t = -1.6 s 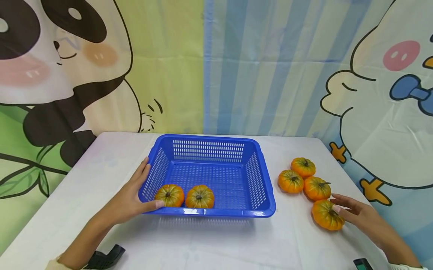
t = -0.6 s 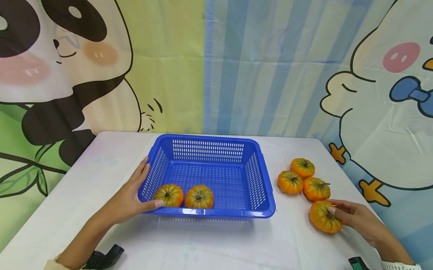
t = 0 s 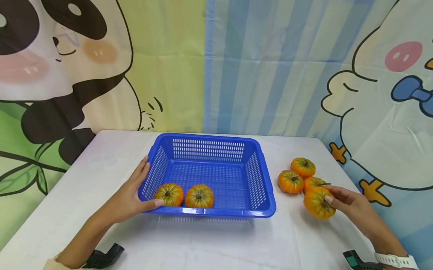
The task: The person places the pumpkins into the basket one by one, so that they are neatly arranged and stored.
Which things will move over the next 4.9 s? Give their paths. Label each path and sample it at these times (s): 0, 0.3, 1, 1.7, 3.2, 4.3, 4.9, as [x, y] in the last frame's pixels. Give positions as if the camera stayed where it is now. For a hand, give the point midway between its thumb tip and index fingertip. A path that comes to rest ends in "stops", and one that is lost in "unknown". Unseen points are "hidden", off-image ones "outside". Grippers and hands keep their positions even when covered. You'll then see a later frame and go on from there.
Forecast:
small orange pumpkin: [319, 202] [313, 196] [296, 182] [284, 172] [254, 162] [230, 171] [227, 183]
right hand: [322, 194] [316, 187] [300, 173] [287, 164] [256, 154] [226, 164] [221, 176]

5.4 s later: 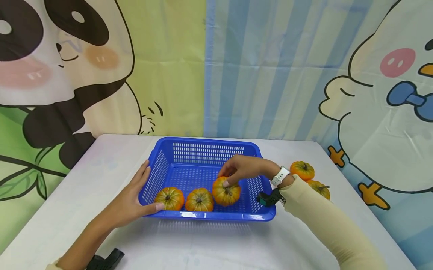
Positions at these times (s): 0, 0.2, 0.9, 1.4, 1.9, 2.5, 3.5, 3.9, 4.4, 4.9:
small orange pumpkin: [227, 191] [224, 195] [227, 202] stops
right hand: [219, 185] [217, 188] [219, 196] [220, 197] [220, 198] [217, 184] [245, 166] [257, 163] [271, 163] [285, 168]

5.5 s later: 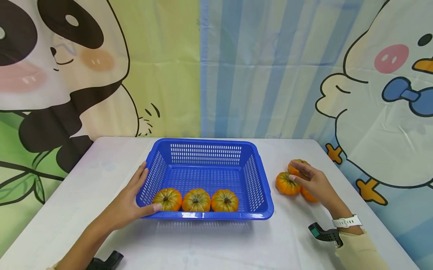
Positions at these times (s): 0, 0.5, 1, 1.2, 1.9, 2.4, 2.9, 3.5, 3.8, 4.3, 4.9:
small orange pumpkin: [288, 184] [289, 183] [291, 188] [290, 188] [288, 188] [286, 186] [284, 181] [284, 174] [282, 170] [273, 162] [262, 156]
right hand: [289, 170] [287, 173] [287, 177] [286, 178] [282, 179] [281, 178] [280, 172] [278, 165] [278, 161] [270, 154] [258, 149]

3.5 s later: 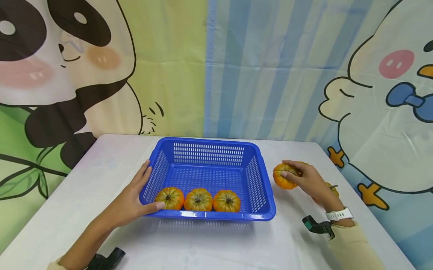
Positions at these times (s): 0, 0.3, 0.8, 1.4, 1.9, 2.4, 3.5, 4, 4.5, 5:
small orange pumpkin: [286, 176] [285, 171] [276, 163] [265, 157] [255, 153] [241, 152] [217, 151] [202, 153] [192, 155] [183, 164]
right hand: [281, 167] [280, 162] [272, 155] [261, 150] [251, 146] [235, 145] [211, 145] [197, 146] [187, 150] [177, 158]

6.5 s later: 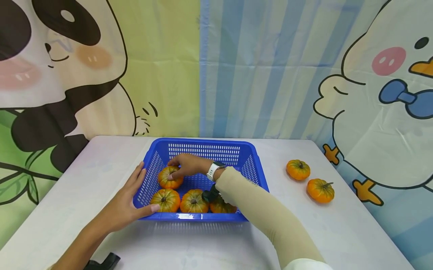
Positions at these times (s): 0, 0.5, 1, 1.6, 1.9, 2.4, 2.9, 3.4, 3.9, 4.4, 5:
right hand: [165, 173] [164, 170] [162, 161] [178, 146] [194, 142] [215, 137] [241, 131] [271, 133] [301, 140] [318, 153] [333, 168]

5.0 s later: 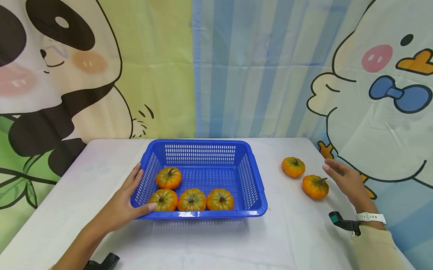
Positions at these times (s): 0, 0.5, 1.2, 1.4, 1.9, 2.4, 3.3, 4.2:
small orange pumpkin with long stem: [315, 187] [315, 187] [314, 186] [314, 186] [311, 177] [306, 165] [268, 150] [246, 144]
right hand: [326, 164] [323, 175] [316, 180] [317, 180] [314, 171] [309, 159] [271, 144] [248, 138]

